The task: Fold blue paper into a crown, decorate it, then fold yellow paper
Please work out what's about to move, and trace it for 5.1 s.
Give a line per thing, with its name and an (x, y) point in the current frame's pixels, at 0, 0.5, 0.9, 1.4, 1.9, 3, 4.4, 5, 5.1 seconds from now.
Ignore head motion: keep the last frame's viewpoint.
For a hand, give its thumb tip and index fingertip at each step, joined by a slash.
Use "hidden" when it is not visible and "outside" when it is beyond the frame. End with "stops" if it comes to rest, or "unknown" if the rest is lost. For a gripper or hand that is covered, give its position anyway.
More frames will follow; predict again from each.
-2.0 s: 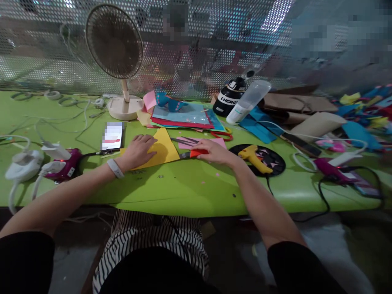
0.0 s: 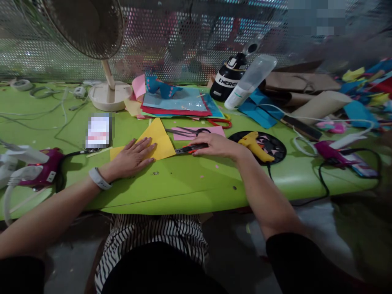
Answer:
yellow paper triangle: (157, 140) (156, 141) (155, 140) (156, 141) (155, 141) (153, 143) (150, 145) stops
orange and black utility knife: (194, 149) (192, 150) (191, 151) (187, 153) (182, 150) (184, 152) (174, 159) (167, 159) (166, 160)
left hand: (153, 160)/(156, 145) (153, 160)/(157, 145) (153, 160)/(156, 146) (153, 161)/(156, 146) (156, 158)/(156, 143) (137, 156)/(150, 149) (129, 158)/(143, 150) stops
right hand: (193, 154)/(187, 148) (194, 156)/(187, 150) (192, 157)/(185, 151) (188, 158)/(180, 152) (184, 154)/(177, 147) (182, 157)/(177, 151) (174, 162)/(168, 156) (165, 163)/(161, 157) (166, 164)/(161, 157)

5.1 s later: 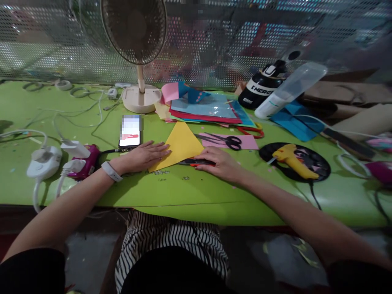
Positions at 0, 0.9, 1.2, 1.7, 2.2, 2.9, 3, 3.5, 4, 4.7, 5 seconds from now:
yellow paper triangle: (179, 145) (181, 144) (180, 145) (180, 145) (181, 145) (181, 145) (181, 145) (181, 145) (182, 143) (186, 128) (186, 128)
yellow paper strip: hidden hidden hidden hidden hidden hidden hidden hidden hidden (189, 148) (197, 154)
orange and black utility knife: (197, 163) (198, 166) (191, 165) (190, 168) (188, 170) (183, 171) (184, 171) (183, 170) (209, 164) (266, 155) (266, 155)
left hand: (158, 159)/(171, 152) (159, 159)/(171, 152) (158, 158)/(171, 153) (158, 160)/(172, 154) (158, 160)/(172, 154) (158, 160)/(173, 154) (157, 160)/(172, 154) (159, 159)/(171, 152) (162, 160)/(168, 145) (157, 149)/(158, 134) (162, 154)/(162, 141)
right hand: (197, 167)/(191, 160) (198, 170)/(191, 163) (191, 170)/(185, 162) (191, 173)/(185, 166) (189, 174)/(183, 168) (183, 176)/(178, 169) (184, 177)/(178, 169) (183, 176)/(176, 169) (211, 171)/(204, 163) (222, 146)/(224, 124) (228, 133)/(209, 134)

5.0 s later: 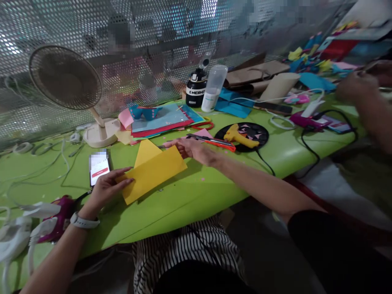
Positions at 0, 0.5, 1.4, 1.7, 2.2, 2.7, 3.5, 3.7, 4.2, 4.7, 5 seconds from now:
yellow paper triangle: (147, 152) (147, 152) (147, 152) (147, 152) (147, 152) (147, 152) (147, 164) (146, 169) (151, 181) (150, 173) (151, 172)
yellow paper strip: (153, 173) (151, 165) (124, 165) (103, 165) (105, 169) (109, 160) (115, 144) stops
left hand: (132, 182)/(131, 170) (127, 171)/(126, 165) (128, 160)/(127, 161) (119, 157)/(122, 159) (120, 160)/(113, 164) unknown
right hand: (172, 146)/(164, 150) (170, 156)/(170, 154) (152, 163)/(151, 162) (135, 173)/(137, 174) (131, 145)/(131, 144) (135, 132)/(134, 131) (160, 170)/(156, 170) (163, 172)/(156, 172) (169, 179)/(159, 182) (167, 185)/(154, 188) (166, 186)/(151, 190)

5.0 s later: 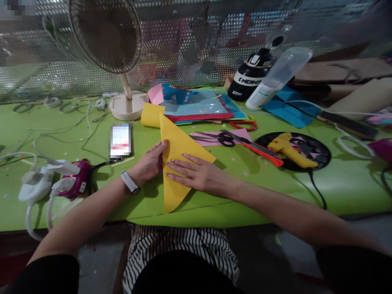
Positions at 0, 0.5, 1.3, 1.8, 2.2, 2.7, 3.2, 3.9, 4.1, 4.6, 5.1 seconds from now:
yellow paper triangle: (177, 158) (182, 154) (198, 168) (196, 154) (198, 152) (193, 161) (190, 168) (194, 171) (194, 171) (195, 172) (201, 138)
left hand: (167, 142)/(171, 141) (178, 155)/(180, 150) (184, 170)/(191, 159) (184, 178)/(193, 161) (182, 181)/(194, 174) (179, 160)/(168, 133) (173, 152)/(178, 152) (177, 157)/(181, 153) (178, 156)/(180, 158) (178, 155)/(178, 162) (153, 137)/(155, 139)
right hand: (185, 178)/(169, 177) (186, 165)/(192, 170) (203, 177)/(192, 174) (195, 164)/(193, 166) (195, 156)/(196, 160) (190, 164)/(196, 168) (187, 164)/(198, 171) (188, 166)/(198, 173) (188, 166)/(198, 173) (187, 167)/(197, 174) (201, 154)/(196, 133)

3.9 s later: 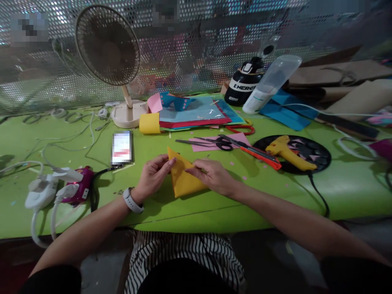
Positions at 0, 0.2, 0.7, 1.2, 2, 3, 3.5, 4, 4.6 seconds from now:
yellow paper triangle: (183, 176) (183, 176) (183, 177) (176, 150) (184, 150) (180, 149) (178, 151) (180, 155) (181, 155)
left hand: (176, 162)/(179, 158) (176, 161)/(179, 163) (176, 161)/(176, 167) (152, 143)/(154, 145) (158, 145)/(160, 148) (156, 143)/(156, 147) (157, 145)/(157, 148) (160, 145)/(159, 151) (160, 146)/(161, 152)
right hand: (187, 171)/(197, 177) (186, 171)/(197, 177) (185, 172)/(196, 178) (198, 160)/(193, 139) (200, 145)/(195, 148) (215, 135)/(208, 140) (207, 144)/(197, 145) (197, 152)/(185, 164) (186, 167)/(185, 161)

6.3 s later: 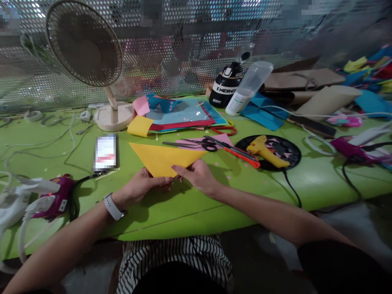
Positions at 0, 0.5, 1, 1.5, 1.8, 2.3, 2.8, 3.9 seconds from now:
yellow paper triangle: (163, 158) (157, 156) (154, 155) (156, 155) (156, 156) (155, 157) (160, 158) (158, 155)
left hand: (173, 180)/(172, 178) (167, 177)/(166, 175) (169, 174)/(168, 166) (170, 174)/(169, 166) (170, 175)/(168, 170) (171, 177)/(169, 171) (171, 179)/(170, 172) (167, 178)/(166, 175)
right hand: (171, 170)/(172, 170) (194, 140)/(197, 127) (169, 176)/(169, 175) (178, 161)/(178, 161) (187, 150)/(187, 148) (181, 154)/(183, 164) (170, 176)/(174, 177) (195, 140)/(201, 146)

